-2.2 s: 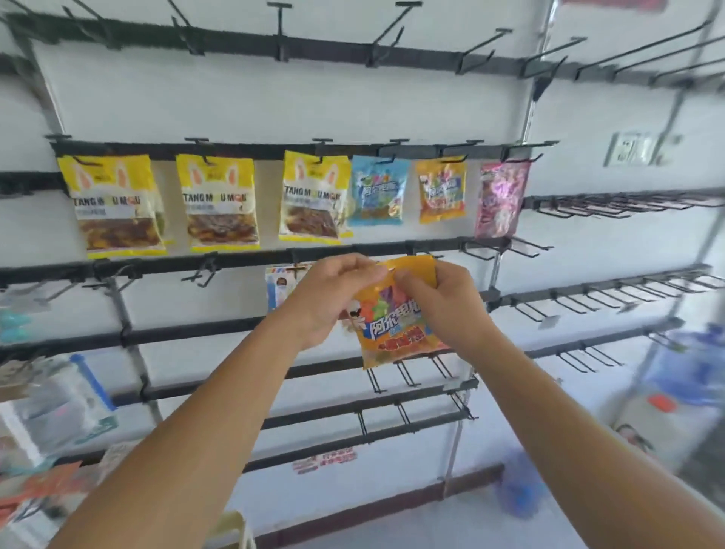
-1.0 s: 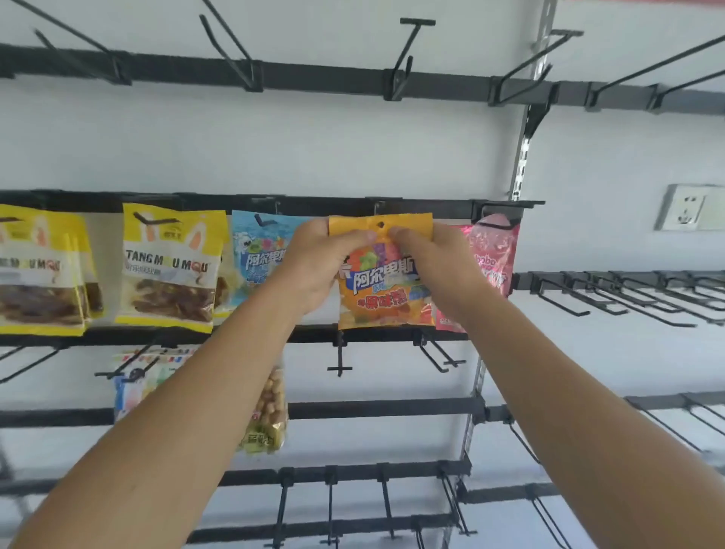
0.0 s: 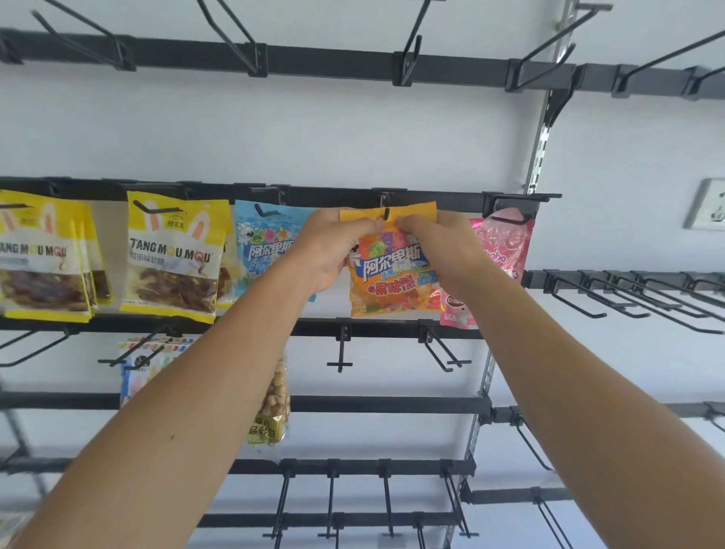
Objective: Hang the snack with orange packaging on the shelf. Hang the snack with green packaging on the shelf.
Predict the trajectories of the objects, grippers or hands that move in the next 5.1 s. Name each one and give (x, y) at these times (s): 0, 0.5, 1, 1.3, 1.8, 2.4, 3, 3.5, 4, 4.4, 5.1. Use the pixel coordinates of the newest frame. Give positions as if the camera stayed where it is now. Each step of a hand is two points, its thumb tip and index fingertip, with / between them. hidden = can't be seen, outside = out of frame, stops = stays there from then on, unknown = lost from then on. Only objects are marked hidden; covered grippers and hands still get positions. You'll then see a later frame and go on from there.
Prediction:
left hand: (383, 228)/(383, 230) (377, 220)/(366, 221) (354, 232)/(349, 232) (353, 238)/(350, 232) (347, 305)/(333, 290) outside outside outside outside outside outside
right hand: (400, 219)/(400, 231) (398, 217)/(400, 225) (404, 228)/(405, 240) (407, 230)/(409, 237) (387, 305)/(391, 279) outside outside outside outside outside outside

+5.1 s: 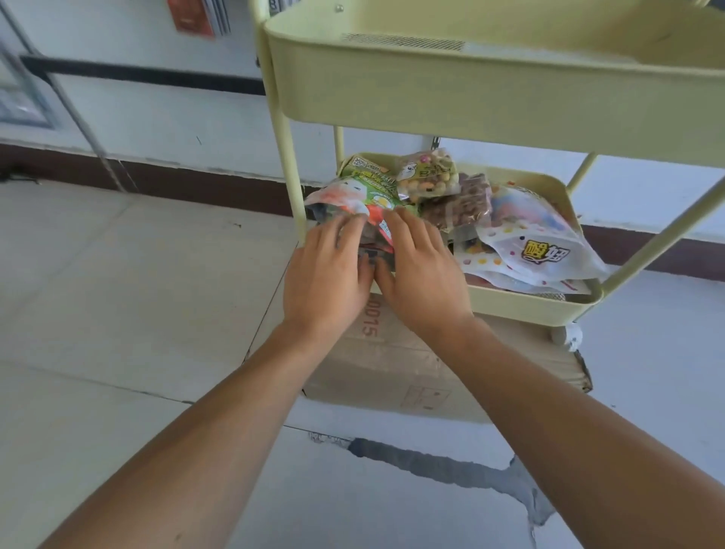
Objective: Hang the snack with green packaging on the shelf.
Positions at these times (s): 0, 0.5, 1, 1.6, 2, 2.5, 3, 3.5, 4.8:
green gummy pouch: (357, 200) (357, 200) (357, 200) (360, 200) (362, 215) (362, 245) (375, 279) (369, 310) hidden
left hand: (358, 261)/(357, 221) (319, 271)/(307, 231) (314, 269)/(300, 230) (322, 267)/(309, 237) (303, 214)/(314, 245) (350, 265)/(339, 256) (351, 325)/(347, 286) (332, 223)/(346, 223) unknown
right hand: (382, 259)/(389, 214) (353, 244)/(357, 195) (379, 241)/(360, 204) (387, 243)/(372, 232) (392, 251)/(372, 243) (375, 316)/(367, 303) (394, 278)/(383, 282) (406, 204)/(389, 207) unknown

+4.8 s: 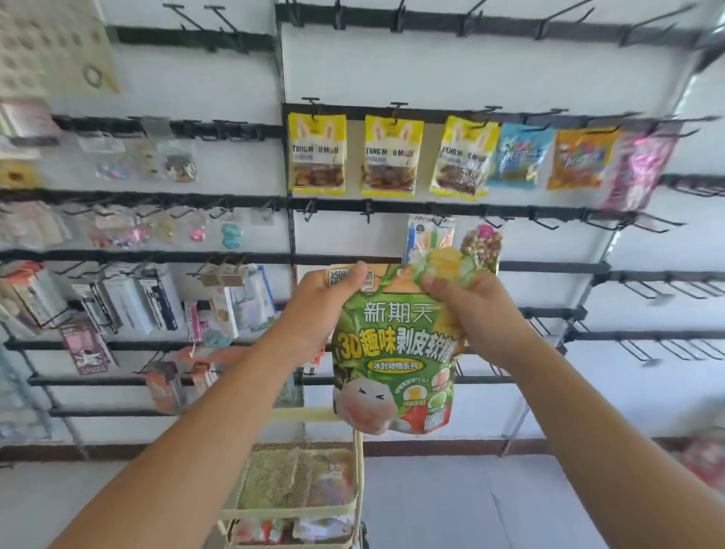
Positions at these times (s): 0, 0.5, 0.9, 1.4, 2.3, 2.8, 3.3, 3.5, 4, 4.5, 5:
green gummy pouch: (397, 345) (337, 302) (317, 273) (311, 258) (316, 257) (316, 258) (314, 250) stops
left hand: (374, 261)/(369, 284) (321, 251)/(319, 246) (296, 234)/(296, 235) (288, 226)/(289, 231) (291, 228)/(295, 231) (291, 228)/(295, 231) (293, 219)/(294, 225) (295, 216)/(296, 229) (299, 258)/(290, 249) (288, 362)/(282, 340) (229, 477)/(225, 459)
right hand: (423, 280)/(416, 286) (349, 246)/(348, 261) (327, 230)/(325, 234) (317, 219)/(316, 224) (319, 219)/(320, 224) (320, 220)/(320, 224) (323, 216)/(323, 221) (323, 214)/(327, 219) (327, 256)/(340, 241) (314, 364)/(325, 342) (273, 469)/(285, 443)

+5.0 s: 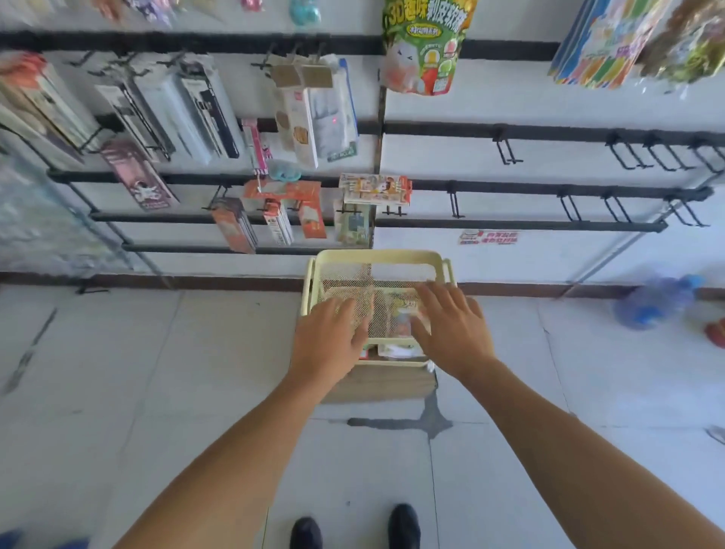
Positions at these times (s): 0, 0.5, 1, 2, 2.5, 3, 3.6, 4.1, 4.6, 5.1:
clear bag of brown peanuts: hidden hidden (372, 340) (369, 356) (385, 385) (570, 375) outside outside outside outside
left hand: (362, 323)/(349, 305) (348, 382)/(344, 366) (347, 369)/(344, 355) (364, 371)/(363, 355) (388, 369)/(386, 362) (594, 324)/(581, 287) outside outside outside outside
right hand: (415, 318)/(420, 291) (369, 391)/(371, 378) (366, 363)/(368, 354) (376, 367)/(372, 368) (388, 359)/(387, 358) (613, 277)/(594, 288) outside outside outside outside

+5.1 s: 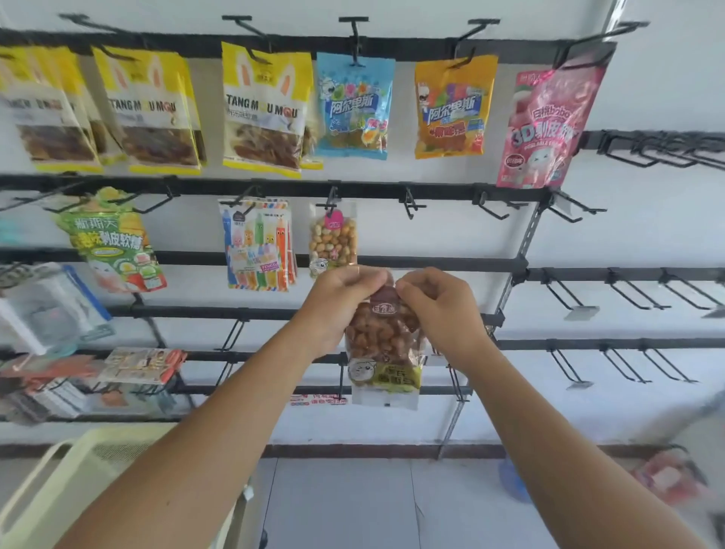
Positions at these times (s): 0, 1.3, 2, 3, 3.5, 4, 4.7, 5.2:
clear bag of brown peanuts: (385, 342) (411, 269) (405, 250) (408, 243) stops
left hand: (384, 275)/(391, 280) (406, 211)/(410, 218) (395, 208)/(390, 206) (328, 320)/(319, 298) (71, 514)/(73, 478) outside outside outside
right hand: (402, 284)/(397, 291) (420, 216)/(417, 226) (421, 209)/(420, 206) (364, 327)/(368, 302) (151, 480)/(167, 432) outside outside outside

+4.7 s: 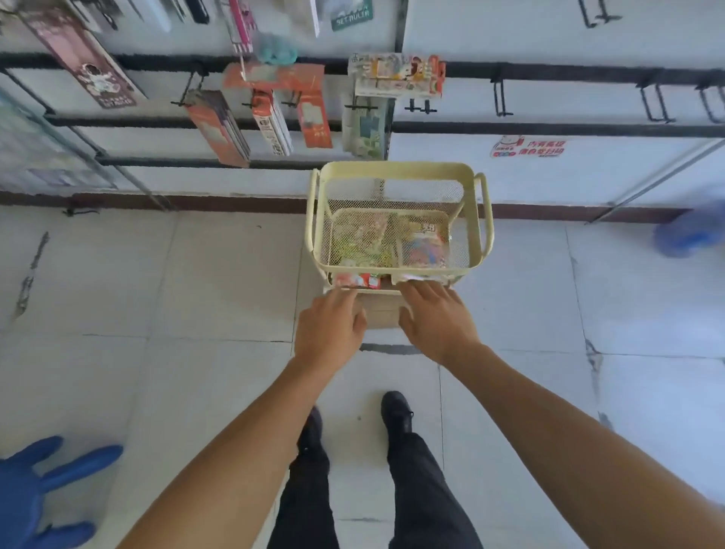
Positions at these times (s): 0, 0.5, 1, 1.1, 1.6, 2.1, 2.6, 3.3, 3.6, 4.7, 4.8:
clear bag of colorful beans with pink label: hidden (367, 245) (364, 243) (363, 242) (366, 245) (372, 278) (366, 314) (417, 323) (680, 253) outside outside
left hand: (361, 309)/(356, 289) (362, 307)/(361, 289) (359, 278)/(356, 263) (359, 278)/(355, 262) (360, 279)/(356, 265) (370, 278)/(366, 263) (354, 298)/(355, 302) (411, 284)/(406, 279) outside outside outside
right hand: (404, 313)/(401, 288) (376, 309)/(378, 289) (365, 254)/(373, 242) (366, 252)/(374, 239) (384, 261)/(377, 259) (384, 295)/(383, 288) (387, 325)/(386, 319) (448, 279)/(435, 267) outside outside outside

